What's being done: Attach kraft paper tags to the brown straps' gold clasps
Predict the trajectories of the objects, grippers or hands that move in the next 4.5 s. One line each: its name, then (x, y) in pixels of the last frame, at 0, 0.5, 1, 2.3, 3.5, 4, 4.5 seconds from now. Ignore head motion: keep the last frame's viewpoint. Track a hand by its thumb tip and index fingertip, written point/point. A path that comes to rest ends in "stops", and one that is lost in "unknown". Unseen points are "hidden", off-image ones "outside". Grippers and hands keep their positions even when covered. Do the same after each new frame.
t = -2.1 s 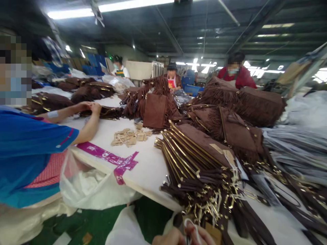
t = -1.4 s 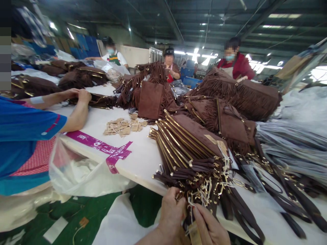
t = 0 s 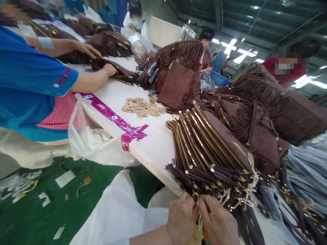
brown strap with gold clasp: (197, 216) (197, 215) (196, 214) (195, 210) (197, 214) (196, 210) (196, 207)
left hand: (198, 205)/(199, 209) (196, 203)/(198, 201) (195, 203)/(195, 201) (196, 205)/(194, 197) (192, 192)/(194, 196) unknown
right hand: (200, 200)/(199, 205) (201, 201)/(199, 202) (200, 200)/(201, 197) stops

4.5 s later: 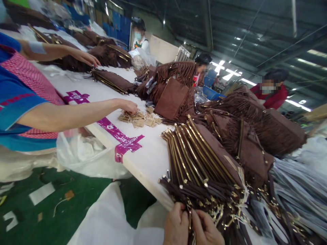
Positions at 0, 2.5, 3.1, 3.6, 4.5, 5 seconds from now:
brown strap with gold clasp: (190, 225) (193, 238) (195, 235) (186, 240) (183, 240) (183, 240)
left hand: (185, 210)/(190, 210) (193, 222)/(193, 224) (189, 216)/(196, 220) (185, 209)/(189, 220) (175, 212)/(179, 213) (174, 213)/(179, 214)
right hand: (195, 210)/(193, 212) (204, 226)/(202, 225) (201, 224)/(199, 219) (199, 228)/(198, 225) (194, 217)/(194, 219) (194, 219)/(192, 216)

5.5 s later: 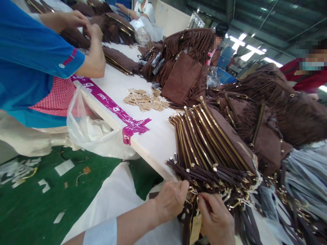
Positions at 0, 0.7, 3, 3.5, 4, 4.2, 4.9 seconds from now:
brown strap with gold clasp: (189, 215) (189, 216) (197, 217) (200, 220) (198, 222) (198, 225) (198, 234)
left hand: (183, 191)/(186, 192) (188, 196)/(192, 196) (183, 192)/(193, 189) (192, 202)/(196, 205) (187, 211)/(188, 215) (188, 213)/(189, 216) (189, 207)/(187, 213)

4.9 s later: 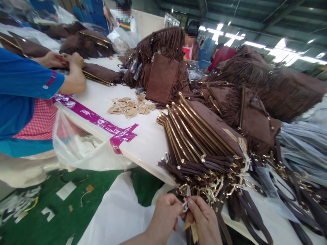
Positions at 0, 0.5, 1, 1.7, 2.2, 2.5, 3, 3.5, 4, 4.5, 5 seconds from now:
kraft paper tag with white string: (188, 221) (187, 221) (185, 219) (180, 203) (177, 195) (189, 204) (229, 231) (208, 219) (205, 214) (201, 209) (201, 209)
brown strap with gold clasp: (188, 230) (186, 228) (183, 223) (183, 223) (183, 223) (183, 223) (183, 218) (192, 213) (195, 209) (188, 227) (188, 227)
left hand: (185, 204)/(183, 210) (178, 203)/(180, 207) (180, 191)/(180, 190) (182, 235)/(186, 223) (178, 224)/(185, 202) outside/(199, 235) (178, 199)/(180, 189) (190, 211)/(193, 208) (213, 232)/(215, 213) (179, 184)/(181, 192) (186, 189)/(193, 191)
right hand: (188, 197)/(186, 208) (187, 198)/(184, 208) (186, 205)/(186, 206) (187, 195)/(190, 190) (197, 203)/(196, 195) unknown

